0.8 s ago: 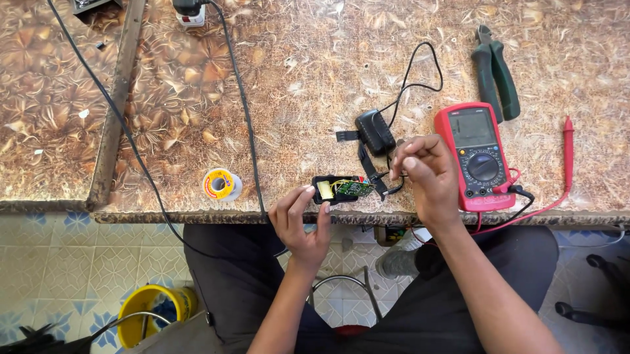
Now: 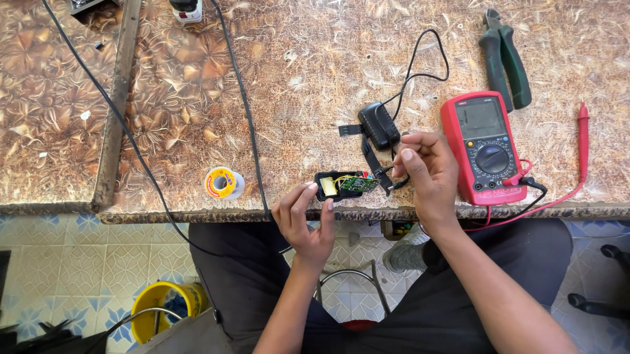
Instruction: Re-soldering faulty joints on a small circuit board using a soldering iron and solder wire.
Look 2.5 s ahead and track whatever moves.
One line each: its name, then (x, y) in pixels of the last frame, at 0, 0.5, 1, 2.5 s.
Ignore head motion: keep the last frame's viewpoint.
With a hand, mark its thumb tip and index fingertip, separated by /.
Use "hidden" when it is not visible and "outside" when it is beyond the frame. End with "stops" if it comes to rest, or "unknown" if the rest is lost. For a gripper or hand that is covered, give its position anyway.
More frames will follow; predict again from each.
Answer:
right hand: (407, 150)/(405, 138) (404, 151)/(402, 140) (401, 152)/(398, 146) (398, 166)/(392, 155)

